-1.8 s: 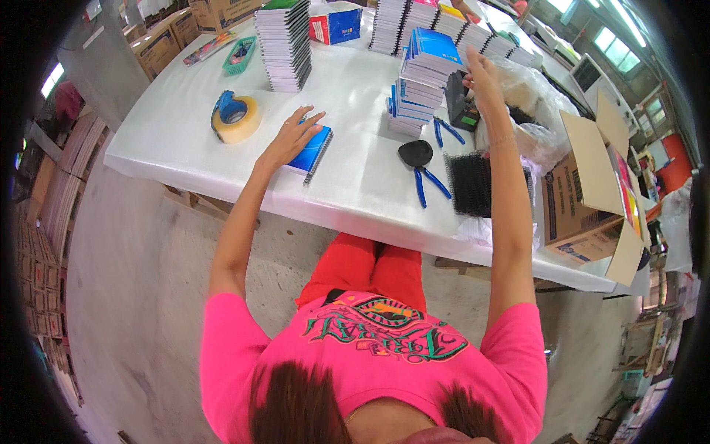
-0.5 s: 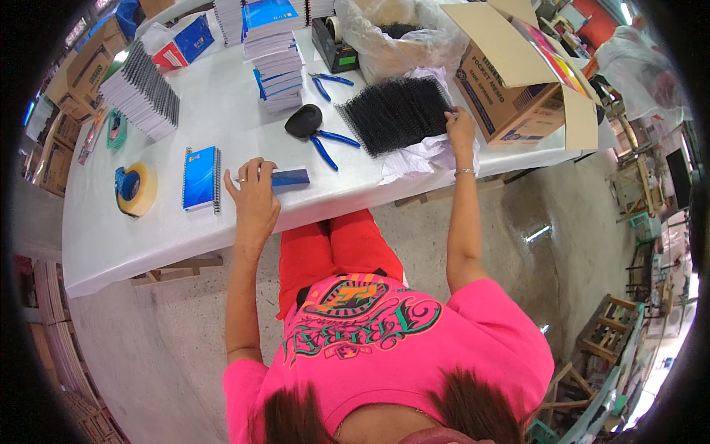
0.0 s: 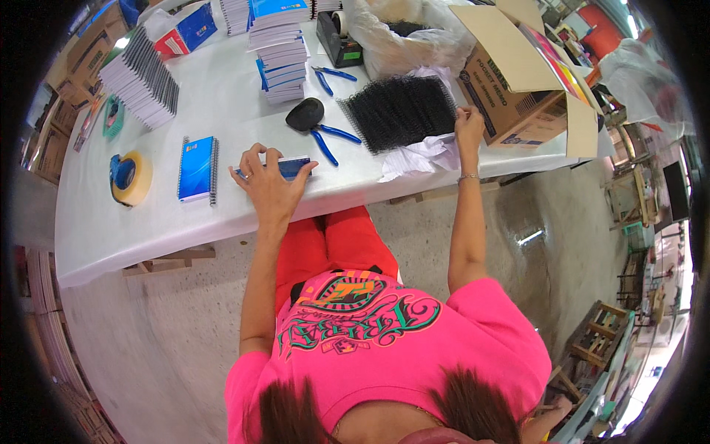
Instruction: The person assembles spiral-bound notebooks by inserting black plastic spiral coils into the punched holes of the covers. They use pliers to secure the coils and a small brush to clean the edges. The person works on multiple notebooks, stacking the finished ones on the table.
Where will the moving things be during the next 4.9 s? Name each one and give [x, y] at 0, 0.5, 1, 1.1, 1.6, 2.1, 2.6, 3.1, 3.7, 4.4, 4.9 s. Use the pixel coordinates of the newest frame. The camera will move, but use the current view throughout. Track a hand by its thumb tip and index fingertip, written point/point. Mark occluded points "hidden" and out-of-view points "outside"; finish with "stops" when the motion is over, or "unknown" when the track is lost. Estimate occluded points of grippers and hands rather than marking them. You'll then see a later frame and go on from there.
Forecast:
black spiral coil: [457, 111] [428, 98] [329, 154] [331, 154] [320, 160] [327, 159] [333, 158] [332, 167] [327, 172] [323, 175] [312, 177]
black rounded pad: [305, 114] [305, 114] [305, 114] [305, 114] [305, 114] [305, 114] [305, 114] [307, 113] [303, 131] [297, 158] [293, 158]
left hand: [313, 166]/[278, 157] [309, 164]/[279, 159] [309, 166]/[286, 158] [310, 167]/[286, 157] [296, 163]/[277, 156] [291, 158]/[275, 151] [285, 164]/[259, 152] [273, 171]/[247, 161] [284, 174]/[248, 159] [283, 174]/[248, 156] [280, 174]/[231, 143]
right hand: [457, 108]/[462, 107] [439, 91]/[434, 85] [316, 162]/[317, 151] [317, 160]/[317, 152] [308, 162]/[308, 152] [303, 161]/[303, 154] [309, 148]/[310, 147] [312, 133]/[315, 103] [310, 156]/[304, 132] [312, 160]/[306, 160] [305, 164]/[306, 156]

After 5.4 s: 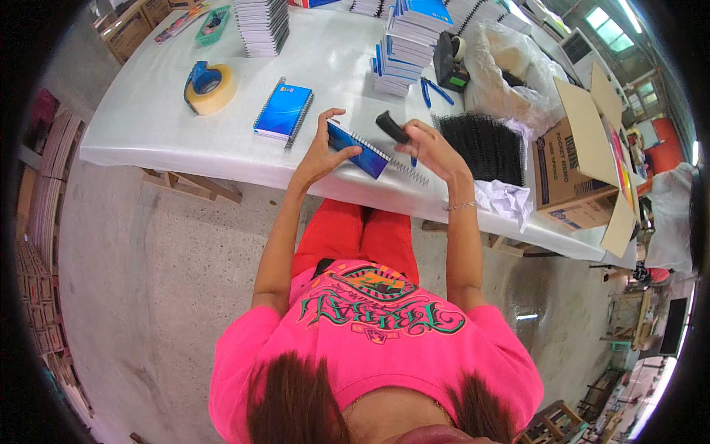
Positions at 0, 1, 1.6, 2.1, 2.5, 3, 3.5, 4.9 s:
blue pocket notebook: [356, 150] [356, 152] [358, 149] [357, 149] [360, 140] [359, 139] [362, 137] [282, 108]
black spiral coil: [390, 161] [377, 156] [372, 146] [365, 144] [369, 131] [368, 127] [366, 126] [301, 119]
black rounded pad: [392, 128] [371, 132] [361, 124] stops
blue-handled pliers: [415, 157] [415, 157] [415, 157] [415, 157] [420, 142] [358, 154] [339, 163] [420, 140]
left hand: [363, 151]/[340, 109] [359, 153]/[343, 113] [360, 151]/[344, 111] [358, 147]/[343, 106] [340, 132]/[334, 117] [337, 135]/[338, 126] [331, 138]/[336, 127] [263, 113]/[255, 116]
right hand: [396, 137]/[395, 139] [372, 145]/[381, 142] [372, 128]/[375, 138] [358, 125]/[370, 118] [404, 147]/[423, 127] [353, 169]/[365, 135] [337, 181]/[342, 147] [442, 96]/[450, 84]

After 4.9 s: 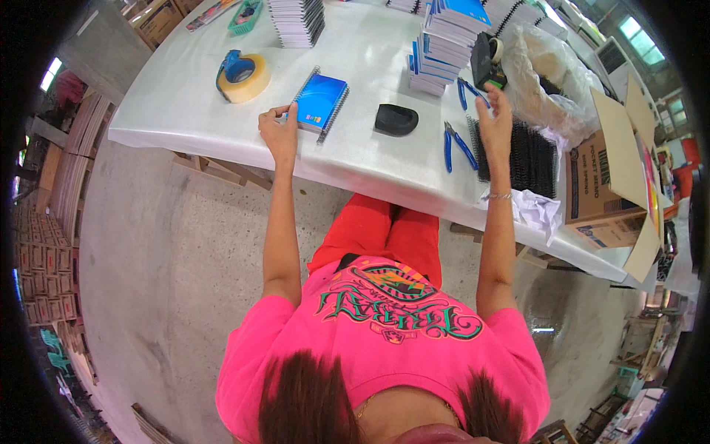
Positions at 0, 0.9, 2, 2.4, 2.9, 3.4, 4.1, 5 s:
blue pocket notebook: [464, 9] [453, 38] [385, 154] [382, 151] [379, 153] [382, 152] stops
black spiral coil: hidden hidden [548, 165] [559, 162] [442, 159] [446, 175] [445, 174] [441, 182]
left hand: [295, 106]/[288, 108] [380, 76]/[370, 55] [410, 171]/[388, 146] [409, 161]/[387, 145] [401, 160]/[387, 146] [402, 167]/[397, 153] [412, 168]/[404, 155] [398, 156]/[394, 147]
right hand: [478, 99]/[486, 87] [460, 54]/[465, 46] [546, 181]/[548, 183] [563, 176]/[565, 174] [432, 165]/[433, 152] [416, 166]/[418, 156] [425, 170]/[427, 156] [407, 166]/[409, 162]

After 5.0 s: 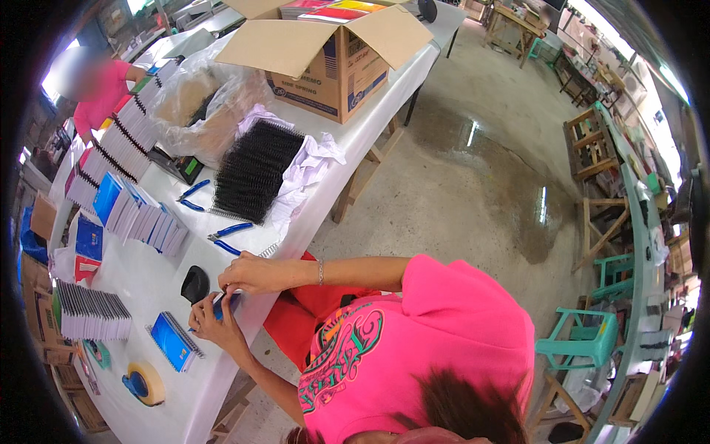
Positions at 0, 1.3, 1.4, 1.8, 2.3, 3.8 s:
black spiral coil: [255, 264] [254, 274] [249, 275] [241, 273] [247, 286] [224, 294]
black rounded pad: [195, 284] [197, 286] [197, 287] [199, 278] [219, 280] [209, 279]
left hand: [225, 297]/[217, 297] [217, 317]/[199, 324] [214, 317]/[197, 323] [207, 313]/[190, 319] [224, 302]/[193, 310] [224, 307]/[184, 300]
right hand: [232, 296]/[230, 291] [216, 295]/[198, 281] [211, 297]/[200, 280] [217, 290]/[208, 273] [229, 280]/[227, 278] [223, 282]/[224, 274]

